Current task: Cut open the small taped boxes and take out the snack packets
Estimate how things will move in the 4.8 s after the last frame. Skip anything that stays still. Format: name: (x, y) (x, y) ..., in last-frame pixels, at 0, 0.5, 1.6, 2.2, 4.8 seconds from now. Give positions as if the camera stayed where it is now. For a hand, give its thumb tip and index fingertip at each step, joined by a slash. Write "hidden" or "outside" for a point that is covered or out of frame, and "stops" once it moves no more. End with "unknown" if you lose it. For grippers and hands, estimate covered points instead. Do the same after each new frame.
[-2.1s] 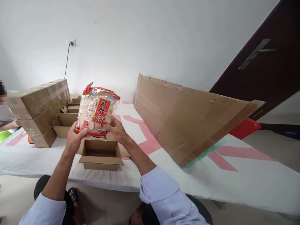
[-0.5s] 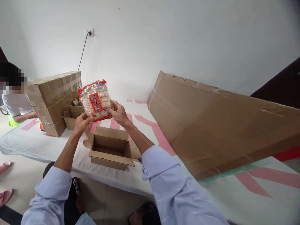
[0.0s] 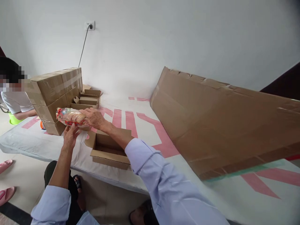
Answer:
red rice cracker packet: (74, 117) (73, 128) (83, 129) (84, 121) (84, 110)
small cardboard box: (111, 151) (111, 151) (111, 151) (111, 151) (110, 144)
left hand: (76, 122)/(74, 123) (74, 131)/(74, 133) (84, 132)/(78, 132) (83, 119)/(77, 121) (81, 121)/(80, 119)
right hand: (85, 118)/(79, 111) (79, 126)/(76, 125) (138, 149)/(140, 143) (138, 150)/(139, 143) (116, 158)/(116, 153)

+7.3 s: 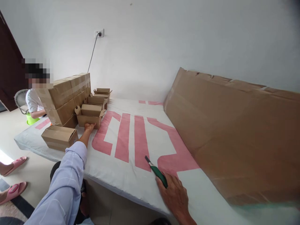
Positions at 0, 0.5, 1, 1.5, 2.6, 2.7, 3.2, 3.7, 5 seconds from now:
small cardboard box: (60, 137) (60, 137) (60, 137) (71, 138) (105, 153) stops
green utility knife: (157, 172) (157, 172) (156, 169) (157, 169) (155, 164) (149, 153) (107, 141) (104, 139) (112, 139)
right hand: (158, 177)/(159, 172) (158, 178)/(159, 174) (158, 174)/(158, 170) (158, 175)/(160, 172) (159, 164)/(157, 169) (151, 157)/(151, 160) (112, 142)/(109, 143) (109, 140)/(107, 142) (117, 137)/(118, 140)

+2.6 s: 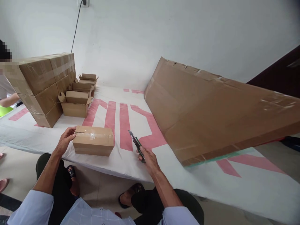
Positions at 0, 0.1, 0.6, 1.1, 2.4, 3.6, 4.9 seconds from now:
green utility knife: (137, 145) (134, 136) (97, 128) (95, 127) (101, 126) (139, 147) hidden
left hand: (77, 134)/(77, 129) (76, 135)/(77, 130) (77, 138)/(78, 133) (76, 139)/(79, 132) (78, 136)/(79, 132) (78, 136)/(80, 125) (81, 151)/(83, 126)
right hand: (140, 144)/(138, 149) (135, 140)/(134, 142) (101, 129)/(98, 130) (97, 127)/(96, 129) (105, 124)/(106, 127) (144, 154)/(140, 147) (109, 147)/(104, 126)

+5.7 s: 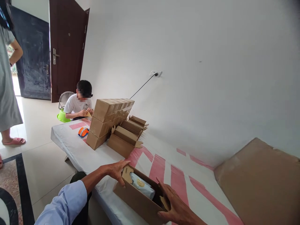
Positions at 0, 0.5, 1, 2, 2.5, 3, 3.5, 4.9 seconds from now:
small cardboard box: (141, 197) (144, 202) (142, 196) (151, 186) (153, 186) (158, 193) stops
white Super Meal snack packet: (142, 186) (142, 186) (142, 186) (141, 174) (141, 175) (144, 180) (168, 171) (166, 155)
left hand: (125, 196)/(133, 163) (140, 190)/(134, 172) (127, 164)/(130, 160) (133, 172)/(129, 164) (136, 185)/(135, 161) (138, 176)/(137, 168) (158, 172)/(152, 155) (156, 160)/(152, 148)
right hand: (160, 213)/(154, 180) (156, 198)/(156, 182) (174, 199)/(169, 183) (156, 192)/(158, 187) (155, 187)/(155, 185) (157, 195)/(156, 190) (190, 173)/(186, 175) (174, 164)/(174, 164)

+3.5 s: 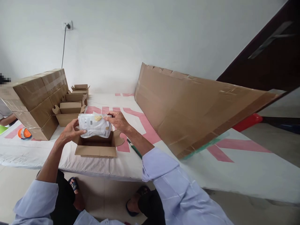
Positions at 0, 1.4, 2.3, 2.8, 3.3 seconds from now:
white Super Meal snack packet: (95, 125) (93, 113) (92, 115) (61, 110) (68, 125)
left hand: (87, 132)/(84, 120) (88, 122)/(85, 115) (81, 116)/(82, 113) (58, 119)/(55, 115) (69, 127)/(68, 126)
right hand: (102, 118)/(104, 120) (99, 117)/(101, 116) (100, 116)/(101, 104) (63, 108)/(46, 96) (62, 124)/(56, 117)

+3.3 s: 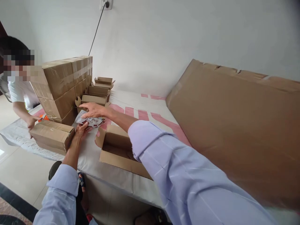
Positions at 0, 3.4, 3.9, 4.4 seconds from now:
white Super Meal snack packet: (90, 119) hidden hidden (95, 104)
right hand: (83, 118)/(78, 108) (155, 170)/(151, 170) (155, 170)/(150, 170) (146, 172)/(146, 164)

